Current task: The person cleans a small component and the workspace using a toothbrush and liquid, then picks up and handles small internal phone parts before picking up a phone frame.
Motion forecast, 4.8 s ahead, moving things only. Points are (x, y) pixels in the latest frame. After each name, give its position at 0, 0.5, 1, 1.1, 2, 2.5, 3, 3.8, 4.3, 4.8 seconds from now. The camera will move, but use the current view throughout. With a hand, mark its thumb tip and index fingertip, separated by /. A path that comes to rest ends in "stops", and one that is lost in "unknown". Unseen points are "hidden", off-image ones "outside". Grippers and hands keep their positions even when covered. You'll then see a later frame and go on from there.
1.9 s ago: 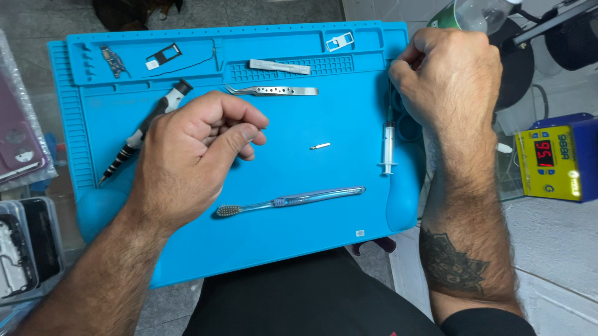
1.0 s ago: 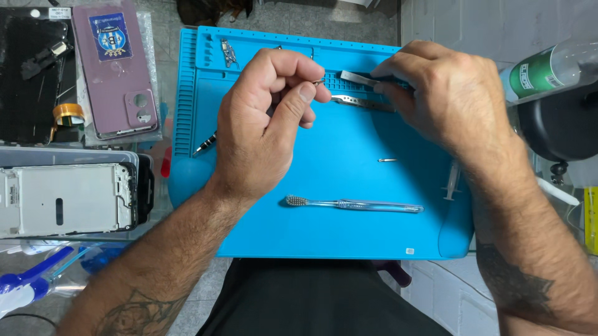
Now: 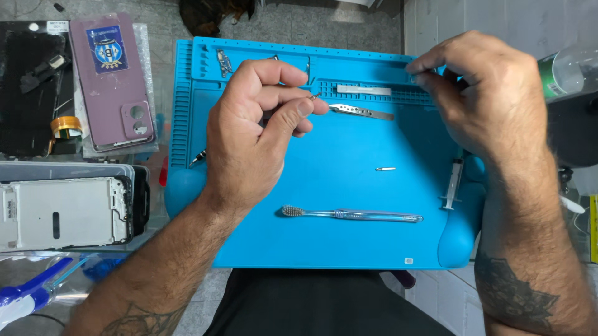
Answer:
small silver metal bit: (385, 169) (441, 152) (514, 129) (532, 124) hidden hidden hidden hidden hidden hidden
thin small metal bit: (314, 96) (323, 105) (323, 110) (324, 110) (326, 113) (344, 135) (358, 181) (368, 190) (494, 135) (489, 123)
left hand: (304, 103)/(299, 87) (316, 111)/(317, 93) (320, 115)/(319, 102) (321, 114)/(320, 102) (319, 116)/(321, 103) (338, 139)/(328, 135) (343, 181)/(350, 185) (354, 188)/(338, 189) (350, 172)/(341, 167) (350, 165)/(339, 158)
right hand: (423, 81)/(419, 74) (388, 179)/(401, 170) (490, 140)/(489, 137) (544, 121)/(544, 127) (489, 126)/(489, 131) (509, 144)/(515, 144) (380, 204)/(382, 184) (363, 202)/(372, 188) (510, 141)/(507, 139) (505, 127)/(502, 122)

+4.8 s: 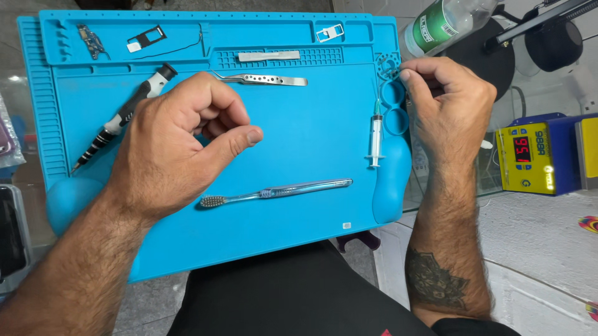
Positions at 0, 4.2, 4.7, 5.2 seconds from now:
left hand: (259, 137)/(244, 131) outside outside unknown

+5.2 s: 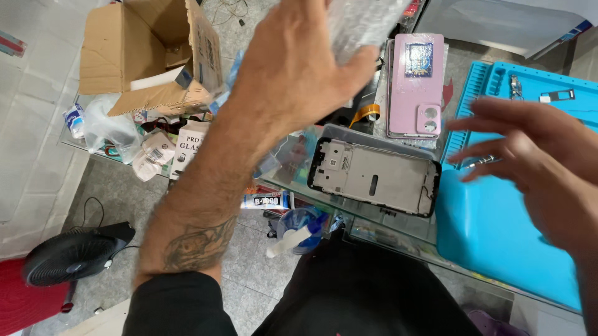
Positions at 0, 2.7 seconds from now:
bubble wrap pouch marked E14: (360, 23) (568, 190)
left hand: (372, 53)/outside (298, 85)/(254, 80)
right hand: (497, 147)/(478, 104) (574, 217)/outside

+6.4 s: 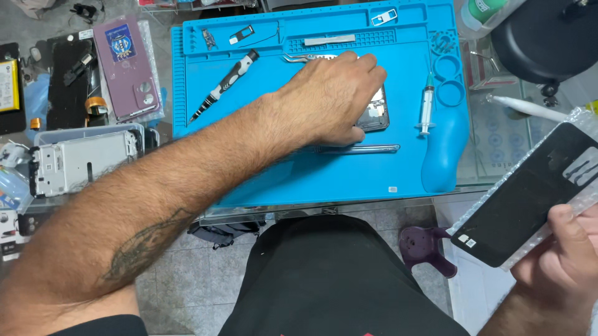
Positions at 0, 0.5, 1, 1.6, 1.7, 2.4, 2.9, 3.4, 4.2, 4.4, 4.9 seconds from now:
clear blue toothbrush: (348, 149) (348, 149) (348, 149) (348, 149) (348, 149) (348, 149) (348, 149) (361, 165) (364, 205) (362, 204) (362, 197)
bubble wrap pouch marked E14: (537, 194) (431, 114) outside outside outside outside hidden hidden hidden hidden hidden
black phone back cover: (529, 194) (420, 117) outside outside outside outside hidden hidden hidden hidden hidden
black hollow phone midframe: (360, 110) (339, 112) stops
left hand: (360, 137)/(372, 91) (262, 72)/(234, 45) unknown
right hand: (565, 212)/(564, 185) (462, 117)/(456, 110) outside (2, 76)/(12, 66) (5, 77)/(15, 63) (159, 24)/(160, 24) (420, 169)/(423, 163) (394, 163)/(392, 156) (401, 163)/(404, 162) (399, 163)/(403, 162) (403, 169)/(406, 164)

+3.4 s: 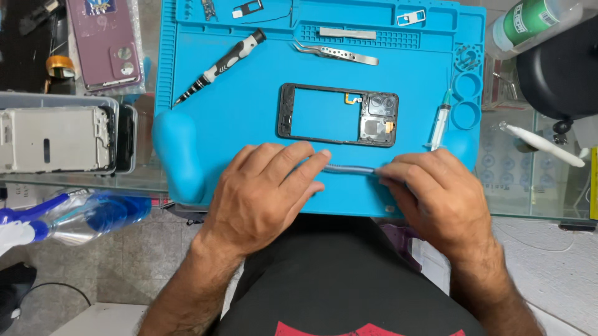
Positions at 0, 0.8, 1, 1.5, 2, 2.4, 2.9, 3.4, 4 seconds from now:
clear blue toothbrush: (348, 169) (344, 212) (343, 211) (343, 205) (341, 201) (335, 197) (255, 110) (246, 97) (244, 93)
left hand: (321, 185)/(325, 161) (306, 177)/(303, 184) (305, 179)/(303, 185) (306, 178)/(302, 181) (308, 179)/(304, 180) (307, 182)/(296, 184) (236, 136)/(228, 133) (232, 127)/(231, 121) (261, 130)/(241, 124)
right hand: (384, 182)/(383, 175) (391, 183)/(394, 183) (389, 182)/(393, 182) (392, 189)/(395, 183) (388, 186)/(392, 182) (389, 185)/(392, 182) (388, 190)/(389, 184) stops

